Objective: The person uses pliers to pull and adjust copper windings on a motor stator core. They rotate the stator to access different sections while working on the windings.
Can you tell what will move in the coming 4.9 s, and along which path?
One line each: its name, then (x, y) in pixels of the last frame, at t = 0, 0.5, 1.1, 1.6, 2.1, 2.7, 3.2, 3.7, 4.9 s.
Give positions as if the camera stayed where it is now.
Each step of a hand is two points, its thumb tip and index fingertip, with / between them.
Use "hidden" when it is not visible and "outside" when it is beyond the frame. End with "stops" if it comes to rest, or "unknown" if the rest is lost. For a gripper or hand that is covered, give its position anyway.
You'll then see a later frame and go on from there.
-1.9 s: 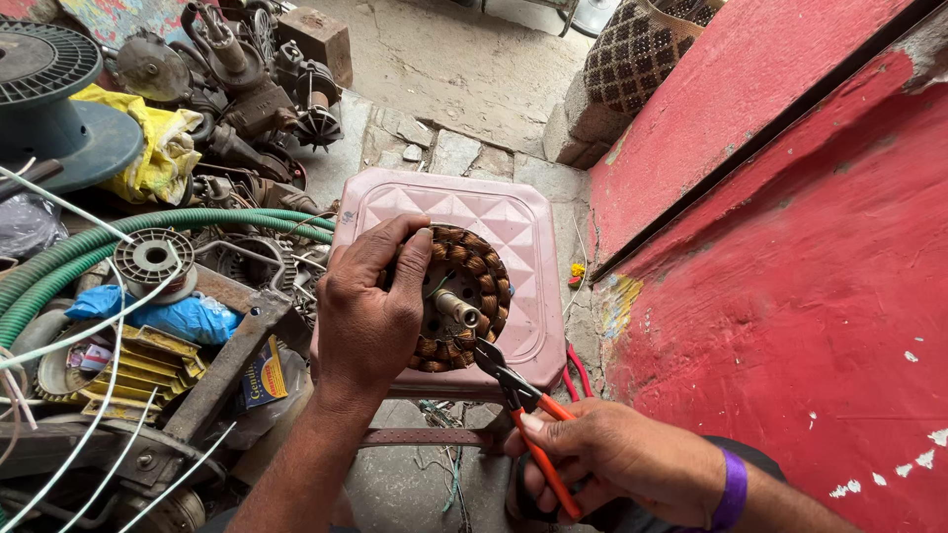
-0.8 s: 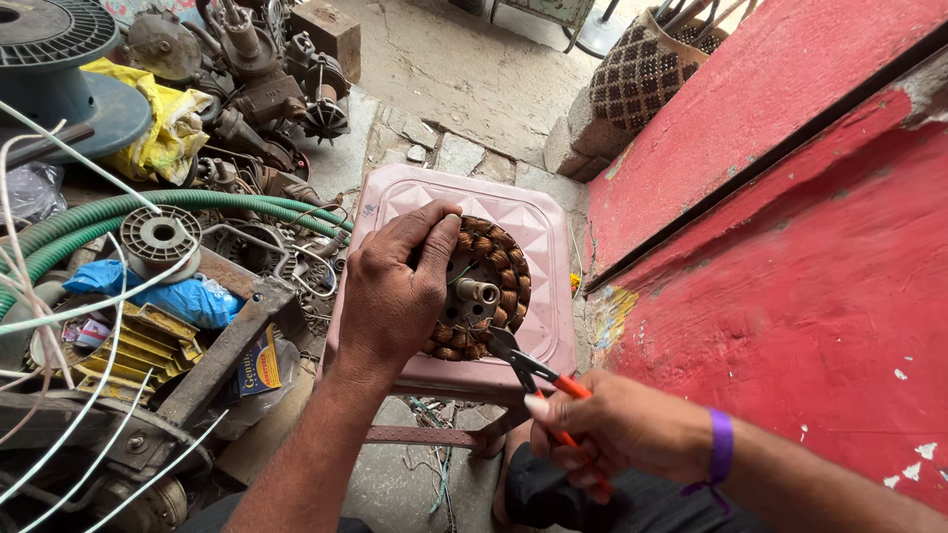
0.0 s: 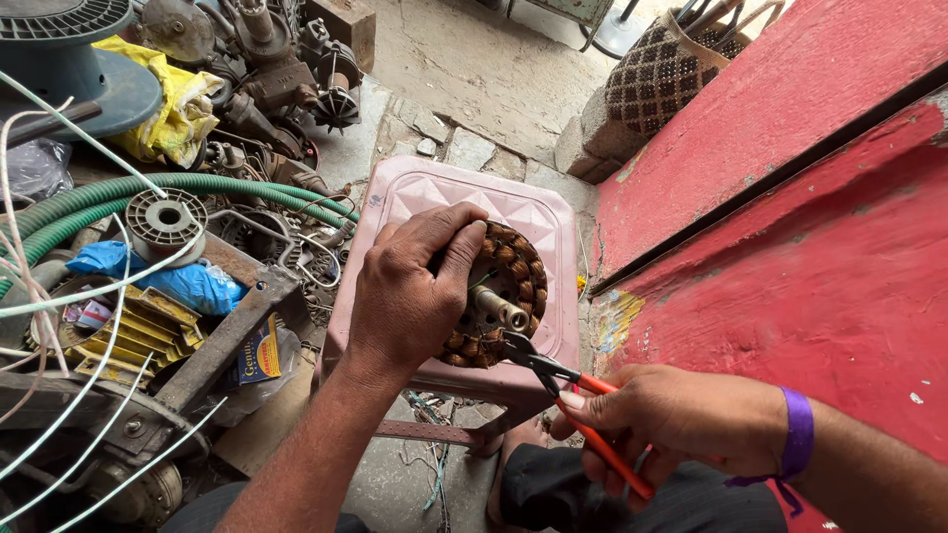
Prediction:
copper-wound motor stator with shaft: (483, 296) (487, 292) (491, 293) (491, 292) (492, 296) (496, 292) (500, 289) (505, 269) (458, 228)
orange-handled cutting pliers: (552, 375) (560, 374) (557, 377) (555, 377) (556, 369) (558, 366) (582, 322) hidden (604, 294)
left hand: (477, 230)/(479, 217) (478, 224)/(480, 213) (482, 224)/(484, 213) (479, 225)/(482, 211) (485, 225)/(487, 213) (485, 221)/(489, 207) (481, 221)/(483, 203) (480, 205)/(484, 191) (490, 258)/(461, 250)
right hand: (566, 395)/(565, 441) (578, 405)/(571, 440) (548, 409)/(578, 449) (545, 436)/(572, 459) (564, 398)/(564, 435) (551, 420)/(589, 432) (577, 369)/(581, 377) unknown

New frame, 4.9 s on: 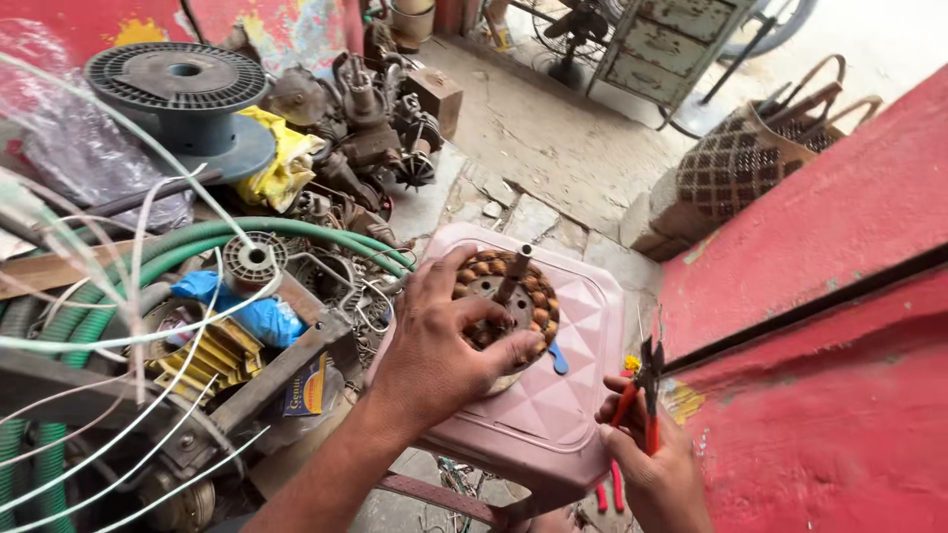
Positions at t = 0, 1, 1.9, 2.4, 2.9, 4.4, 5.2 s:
orange-handled cutting pliers: (646, 383) (561, 415) (579, 365) (588, 360) (578, 400) (513, 491) (530, 450)
left hand: (528, 340)/(502, 327) (517, 353)/(505, 339) (519, 345)/(513, 343) (503, 325)/(499, 327) (501, 353)/(492, 346) (463, 291)/(436, 231) (512, 279)/(508, 279)
right hand: (607, 428)/(609, 386) (559, 443)/(565, 386) (648, 408)/(623, 322) (645, 403)/(622, 339) (629, 446)/(616, 355) outside/(487, 512) outside/(513, 482)

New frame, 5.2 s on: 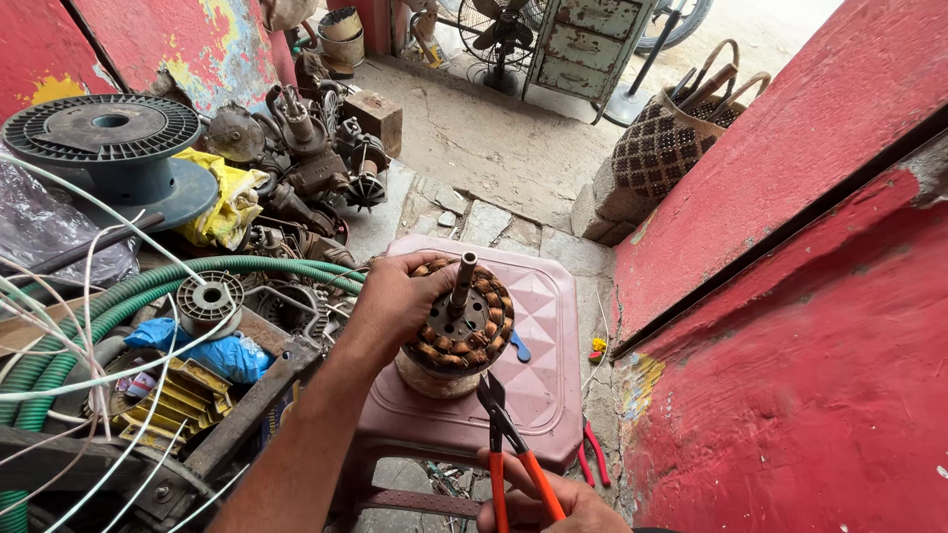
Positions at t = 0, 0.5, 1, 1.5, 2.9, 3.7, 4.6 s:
copper-wound motor stator with shaft: (456, 314) (468, 344) (475, 353) (473, 356) (463, 356) stops
orange-handled cutting pliers: (502, 428) (503, 447) (515, 454) (508, 461) (506, 431) (509, 438) (503, 446)
left hand: (462, 269)/(461, 271) (477, 302)/(459, 276) (486, 313)/(470, 286) (479, 313)/(464, 287) (471, 306)/(458, 287) (477, 306)/(464, 284) (471, 311)/(459, 291)
right hand: outside/(490, 462) outside/(491, 495) (514, 507)/(509, 522) (500, 508)/(502, 516) (527, 461)/(498, 495) (529, 467)/(505, 480) (526, 475)/(486, 505)

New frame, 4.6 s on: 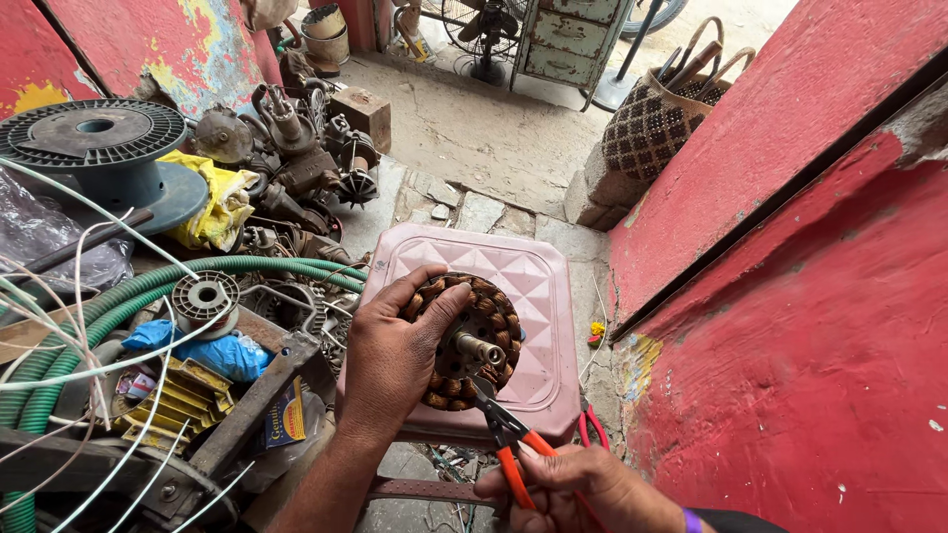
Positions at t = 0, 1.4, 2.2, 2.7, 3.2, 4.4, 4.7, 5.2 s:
orange-handled cutting pliers: (504, 429) (517, 432) (545, 411) (546, 419) (548, 421) (546, 438) (549, 430) (547, 425)
left hand: (465, 295)/(452, 276) (459, 292)/(445, 273) (503, 305)/(497, 276) (503, 306)/(502, 275) (505, 307)/(508, 276) (515, 325)/(521, 292) stops
right hand: (527, 456)/(489, 488) (528, 481)/(512, 446) (567, 442)/(586, 487) (551, 462)/(573, 493) (561, 467)/(561, 495) (545, 481)/(579, 498) (550, 471)/(564, 492) (548, 464)/(571, 490)

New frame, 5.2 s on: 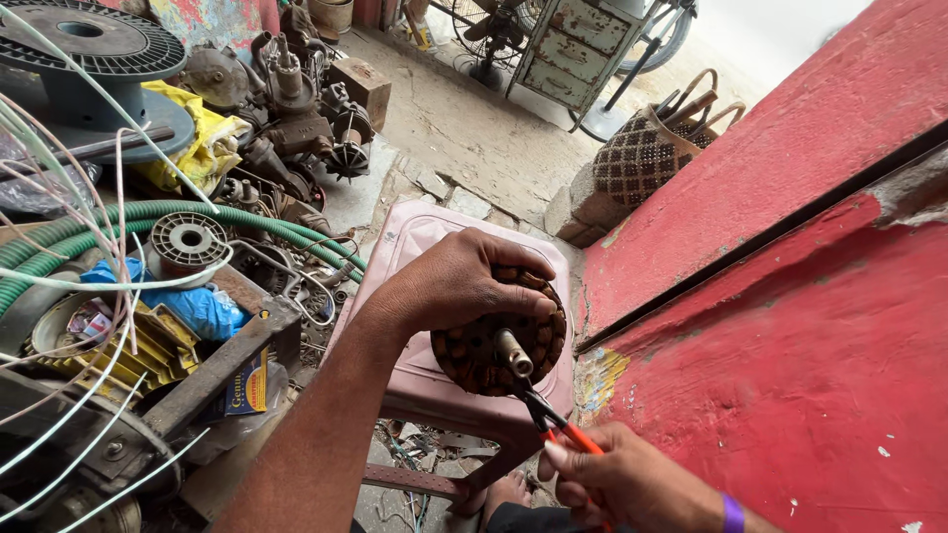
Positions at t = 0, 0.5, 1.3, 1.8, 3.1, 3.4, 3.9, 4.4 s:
copper-wound motor stator with shaft: (498, 329) (506, 323) (502, 318) (500, 319) (506, 323) (510, 320) (510, 290) (506, 290)
orange-handled cutting pliers: (545, 416) (543, 413) (548, 418) (542, 407) (548, 403) (556, 373) hidden hidden
left hand: (545, 315)/(547, 288) (554, 317)/(555, 284) (545, 302)/(546, 276) (544, 304)/(545, 275) (553, 312)/(553, 283) (548, 288)/(553, 264) (517, 248)/(506, 232) (526, 255)/(515, 251)
right hand: (544, 453)/(563, 480) (548, 443)/(543, 466) (548, 448)/(553, 443) (543, 440)/(562, 484) (549, 432)/(571, 472) (544, 406)/(562, 385) (482, 336)/(494, 309) (472, 345)/(470, 302)

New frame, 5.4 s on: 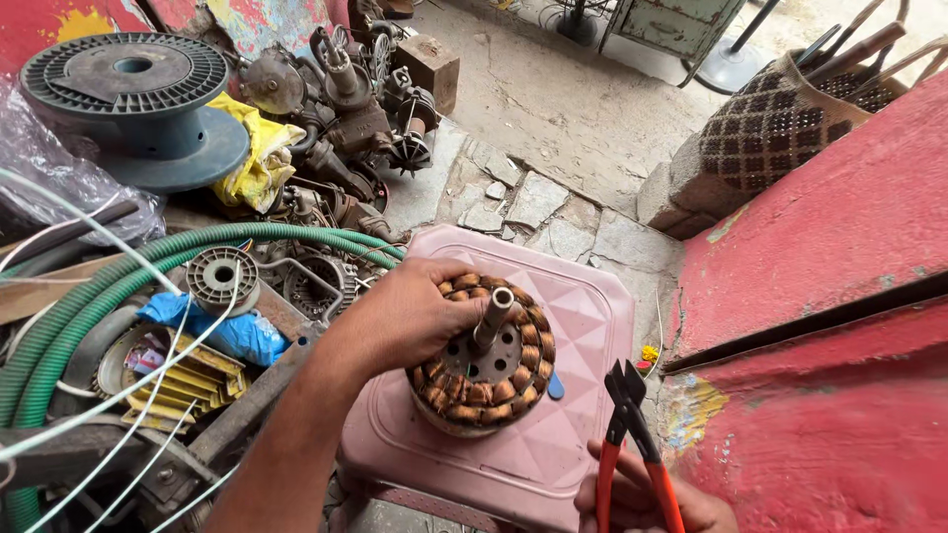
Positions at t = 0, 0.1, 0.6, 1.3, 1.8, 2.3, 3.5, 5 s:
copper-wound motor stator with shaft: (481, 352) (483, 351) (536, 349) (479, 354) (497, 330) (477, 331) (460, 334) (472, 347)
orange-handled cutting pliers: (628, 425) (619, 427) (573, 480) (566, 486) (544, 462) (509, 460) (486, 445) (508, 455)
left hand: (483, 307)/(480, 288) (488, 308)/(481, 289) (548, 306)/(536, 295) (495, 305)/(476, 284) (516, 290)/(473, 266) (498, 290)/(457, 268) (474, 291)/(437, 273) (491, 304)/(451, 282)
right hand: (641, 507)/(600, 453) (639, 504)/(590, 456) (509, 503)/(487, 476) (506, 528)/(488, 514) (550, 530)/(520, 516) (524, 527)/(494, 523) (491, 513)/(474, 504) (504, 526)/outside

